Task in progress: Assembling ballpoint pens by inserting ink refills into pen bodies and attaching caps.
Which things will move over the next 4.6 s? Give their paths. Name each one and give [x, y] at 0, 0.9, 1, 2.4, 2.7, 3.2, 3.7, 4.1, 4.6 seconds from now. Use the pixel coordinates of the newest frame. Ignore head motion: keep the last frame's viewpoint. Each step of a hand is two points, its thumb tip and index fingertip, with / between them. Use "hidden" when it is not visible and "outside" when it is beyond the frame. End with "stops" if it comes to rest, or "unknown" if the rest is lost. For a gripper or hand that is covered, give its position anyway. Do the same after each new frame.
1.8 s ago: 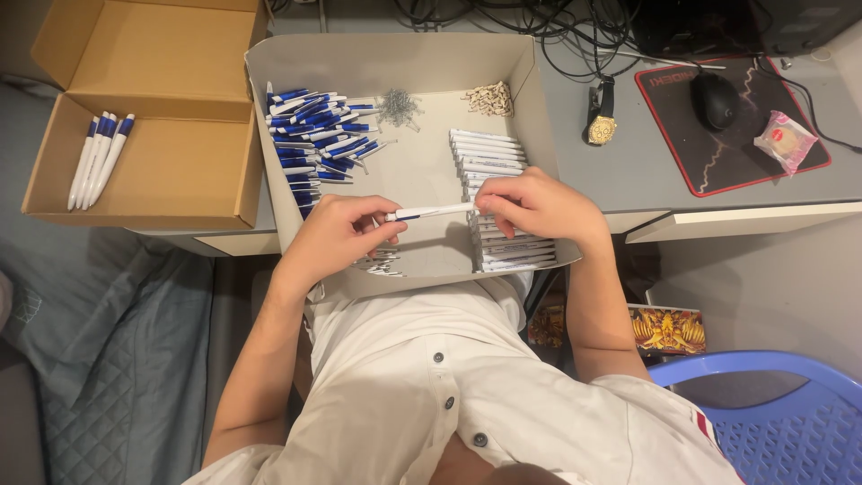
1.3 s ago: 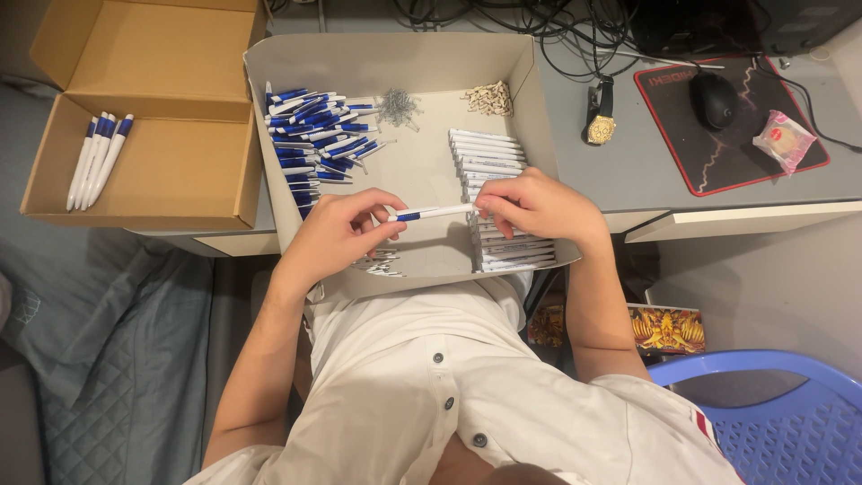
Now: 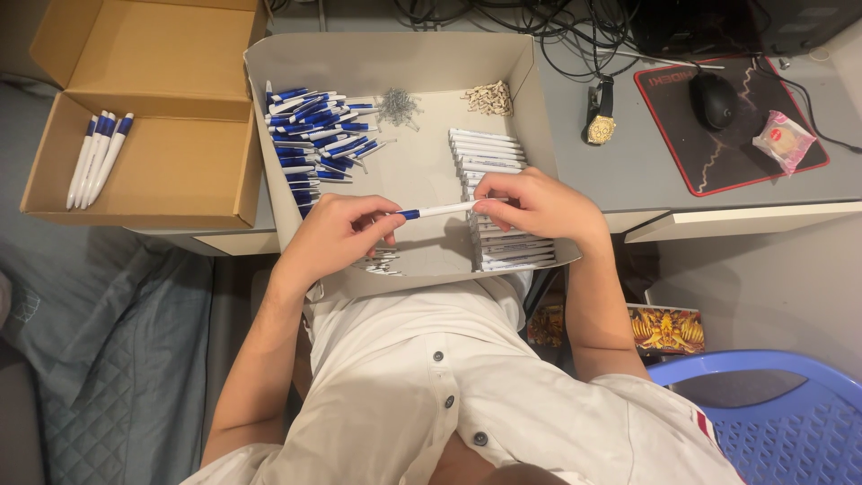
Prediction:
left hand: [396, 222]/[406, 222] [395, 214]/[407, 227] [397, 220]/[409, 215] [392, 216]/[406, 220] [391, 215]/[404, 225] [391, 211]/[395, 238] [395, 230]/[403, 206] [396, 226]/[404, 216] [395, 216]/[404, 221]

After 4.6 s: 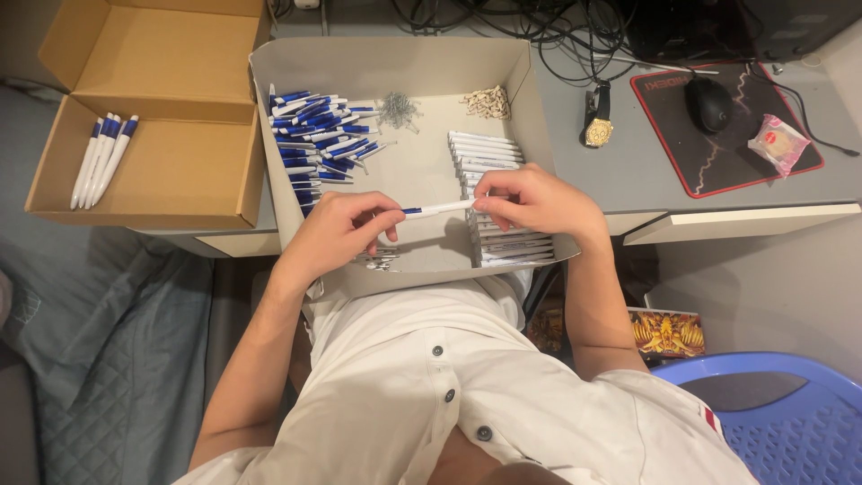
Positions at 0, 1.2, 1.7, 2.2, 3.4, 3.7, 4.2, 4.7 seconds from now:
left hand: [396, 217]/[405, 223] [397, 231]/[401, 210] [396, 229]/[406, 216] [396, 222]/[406, 221] [395, 224]/[403, 214] [396, 220]/[404, 218] [395, 219]/[403, 220] [396, 228]/[402, 205]

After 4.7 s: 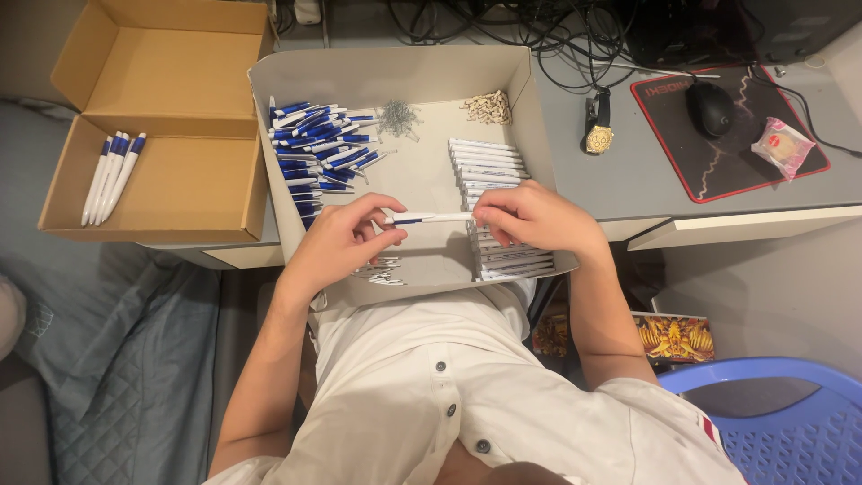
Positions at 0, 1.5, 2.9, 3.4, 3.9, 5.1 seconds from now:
blue and white pen cap: [404, 218] [405, 223] [404, 74] [462, 66] hidden [300, 107]
white pen barrel: [453, 217] [457, 217] [451, 199] stops
left hand: [396, 238]/[402, 215] [390, 219]/[393, 244] [393, 75]/[402, 69] [423, 67]/[427, 69] [366, 85]/[376, 75] [271, 99]/[281, 107]
right hand: [480, 212]/[480, 229] [477, 220]/[476, 217] stops

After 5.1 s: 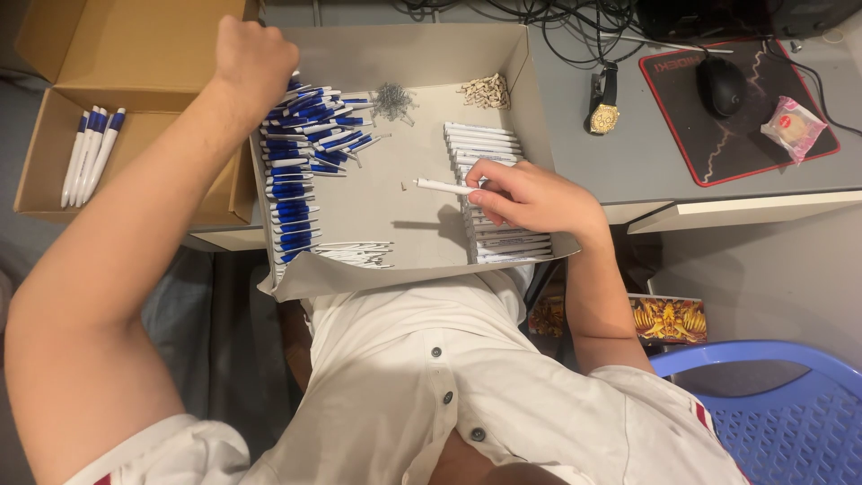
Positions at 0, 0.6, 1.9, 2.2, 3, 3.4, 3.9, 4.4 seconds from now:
white pen barrel: [450, 187] [449, 192] [447, 196] [447, 196] [441, 199] [429, 211] [420, 213] [398, 218]
left hand: [261, 71]/[272, 80] [398, 190]/[406, 180] [457, 64]/[466, 73] [455, 52]/[467, 59] [404, 217]/[403, 183] [383, 218]/[395, 217] [389, 214]/[396, 221] [382, 217]/[384, 223]
right hand: [474, 197]/[478, 196] [477, 196]/[478, 199] [471, 203]/[479, 199] [472, 202]/[480, 197] [471, 200]/[472, 195] [462, 209]/[461, 206] [426, 221]/[420, 209] [401, 225]/[399, 216]

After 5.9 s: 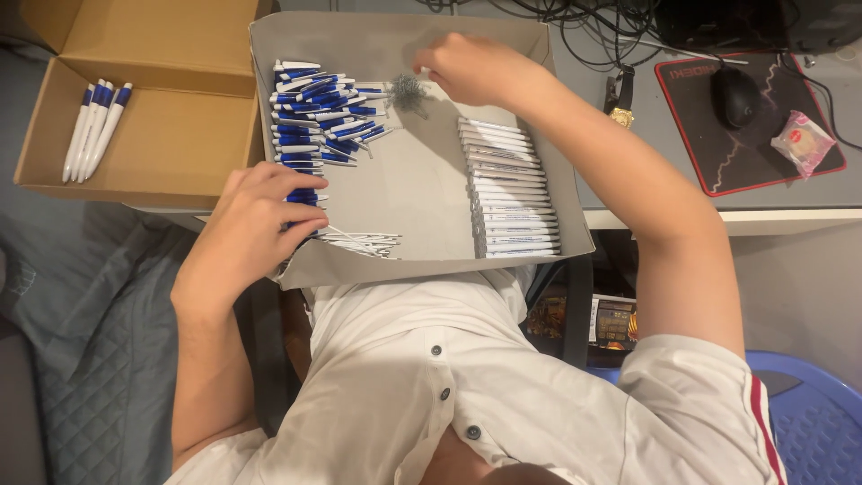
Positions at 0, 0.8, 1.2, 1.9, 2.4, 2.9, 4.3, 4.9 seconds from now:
assembled blue and white pen: [108, 129] [108, 129] [108, 129] [108, 129] [125, 123] [139, 102] [409, 179] [441, 208]
left hand: [322, 223]/[325, 229] [317, 229]/[323, 227] [305, 213]/[306, 197] [120, 135]/[97, 118] [108, 142]/[114, 131] [133, 118]/[136, 104] [398, 183]/[403, 170] [390, 223]/[406, 205]
right hand: [436, 72]/[425, 76] [452, 58]/[424, 58] [431, 83]/[430, 71] [482, 158]/[472, 158] [490, 177]/[477, 172] [500, 189]/[486, 183] [468, 214]/[460, 196] [487, 200]/[505, 226]

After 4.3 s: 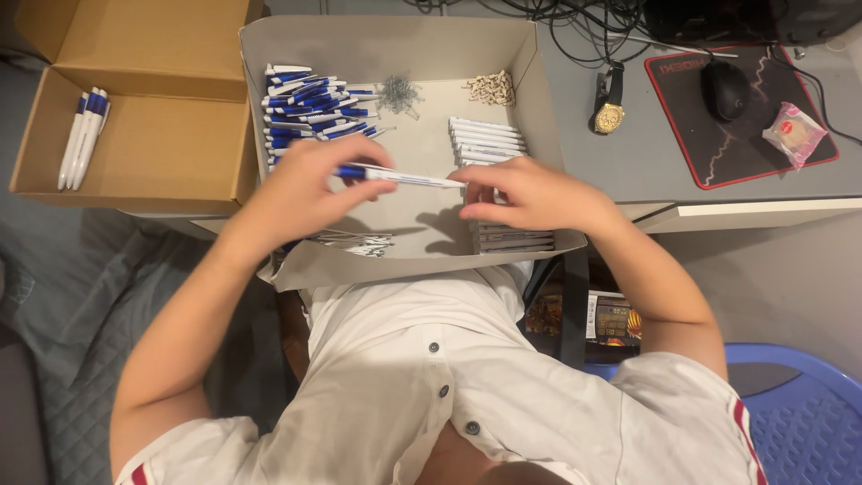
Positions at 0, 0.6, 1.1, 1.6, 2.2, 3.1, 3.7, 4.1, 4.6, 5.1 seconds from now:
assembled blue and white pen: [397, 178] [431, 206] [440, 208] [434, 202] stops
left hand: [389, 183]/[393, 169] [382, 223]/[398, 204] [384, 223]/[394, 211] [386, 215]/[393, 201] [377, 212]/[388, 207] [389, 221]/[398, 200] [384, 215]/[398, 209] [383, 215]/[399, 214] [388, 217]/[403, 197] [385, 222]/[398, 203]
right hand: [460, 212]/[452, 195] [479, 198]/[497, 223] [494, 194]/[499, 229] [488, 192]/[495, 226] [480, 193]/[492, 225] [475, 193]/[496, 223] [475, 197]/[489, 221] [477, 201]/[469, 212] [477, 203]/[482, 197] [481, 190]/[483, 211]

